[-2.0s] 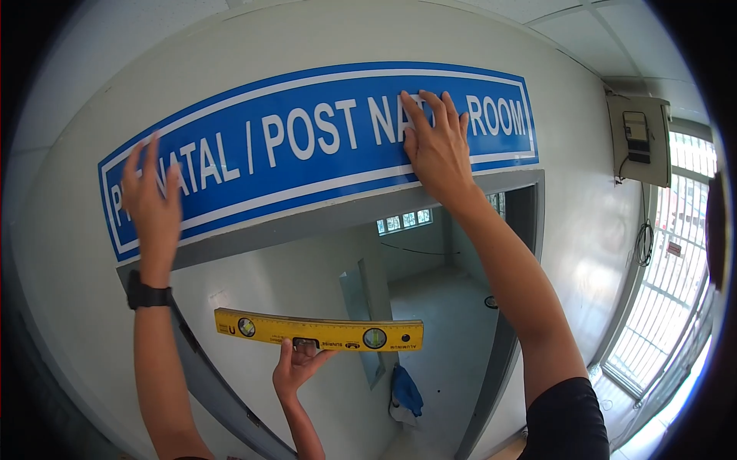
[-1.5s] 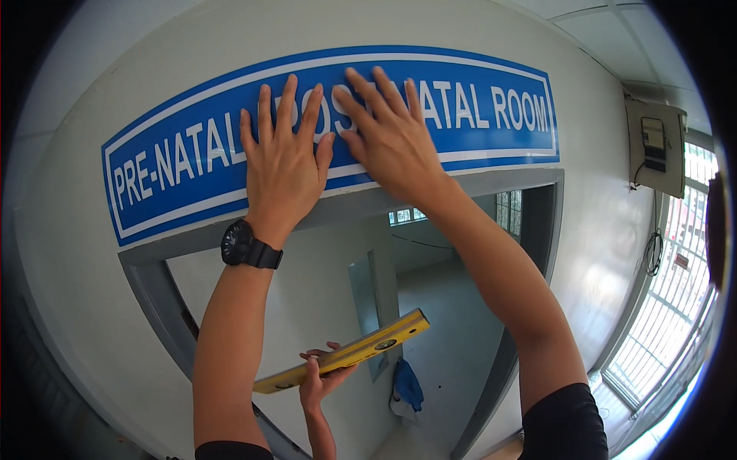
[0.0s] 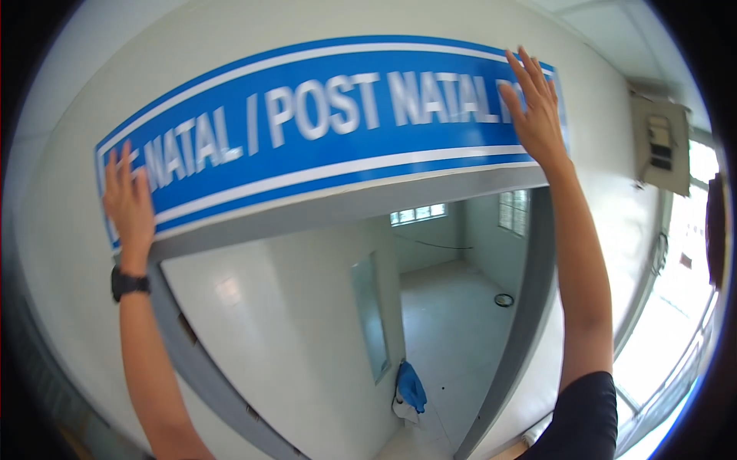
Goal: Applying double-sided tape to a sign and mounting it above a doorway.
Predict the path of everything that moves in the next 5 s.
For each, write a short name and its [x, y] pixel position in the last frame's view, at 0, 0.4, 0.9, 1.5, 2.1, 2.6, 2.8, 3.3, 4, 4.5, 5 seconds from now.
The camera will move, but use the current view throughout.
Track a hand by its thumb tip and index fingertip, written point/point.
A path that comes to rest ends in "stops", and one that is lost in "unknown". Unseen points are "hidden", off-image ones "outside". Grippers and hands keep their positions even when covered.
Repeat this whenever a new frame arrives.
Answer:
blue pre-natal / post natal room sign: [322, 110] [339, 102] [320, 107] [339, 104] [335, 101] [328, 106] [338, 103] [321, 111] [327, 105] stops
left hand: [141, 170]/[126, 144] [139, 173]/[122, 147] [136, 173]/[119, 149] [316, 108]/[307, 57] [161, 156]/[146, 126] unknown
right hand: [506, 88]/[511, 55] [507, 81]/[524, 52] [540, 93]/[555, 72] [409, 104]/[424, 60] [448, 99]/[465, 63] [554, 119]/[556, 99] [570, 110]/[574, 93] [372, 86]/[387, 36] [470, 49]/[474, 42] [408, 69]/[420, 67] [405, 73]/[421, 66]

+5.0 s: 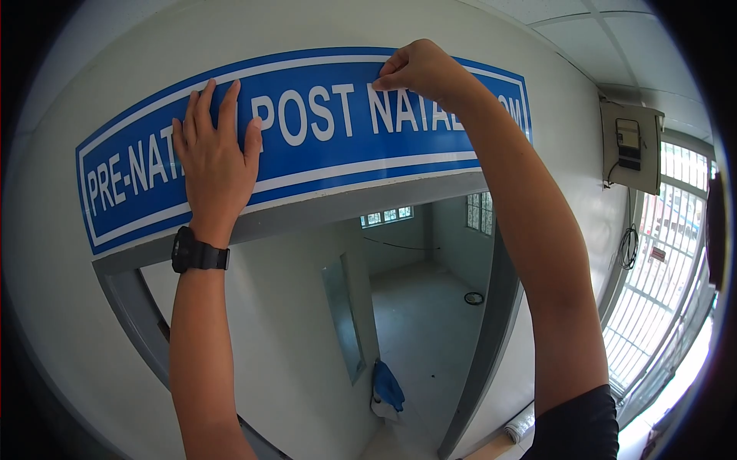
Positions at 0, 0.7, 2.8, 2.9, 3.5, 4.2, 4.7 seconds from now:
right hand: [373, 86]/[387, 79] [388, 91]/[384, 78] [404, 101]/[405, 96] [404, 100]/[408, 97] [389, 135]/[386, 106] [379, 118]/[368, 92] [338, 89]/[357, 85]

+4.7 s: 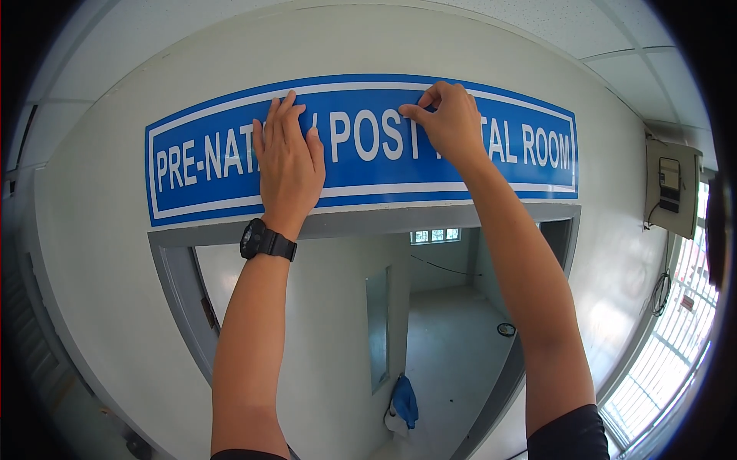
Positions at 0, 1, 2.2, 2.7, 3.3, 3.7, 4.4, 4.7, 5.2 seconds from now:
blue pre-natal / post natal room sign: [373, 135] [370, 135] [366, 134] [365, 134] [366, 135] [359, 135] [341, 136] [346, 132] [355, 137]
right hand: [406, 111]/[423, 109] [399, 92]/[419, 95] [371, 108]/[396, 97] [357, 100]/[379, 97] [342, 110]/[368, 96] [399, 83]/[406, 86] [509, 149]/[514, 125] [481, 131]/[504, 97] [476, 114]/[503, 86]

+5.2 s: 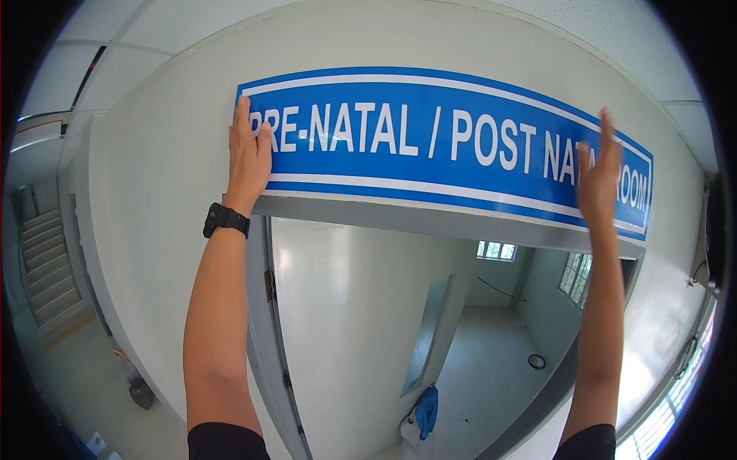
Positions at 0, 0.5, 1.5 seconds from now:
left hand: [266, 123]/[245, 99] [295, 124]/[268, 102] [245, 183]/[236, 155]
right hand: [577, 140]/[604, 117] [626, 155]/[647, 131] [600, 165]/[614, 140]

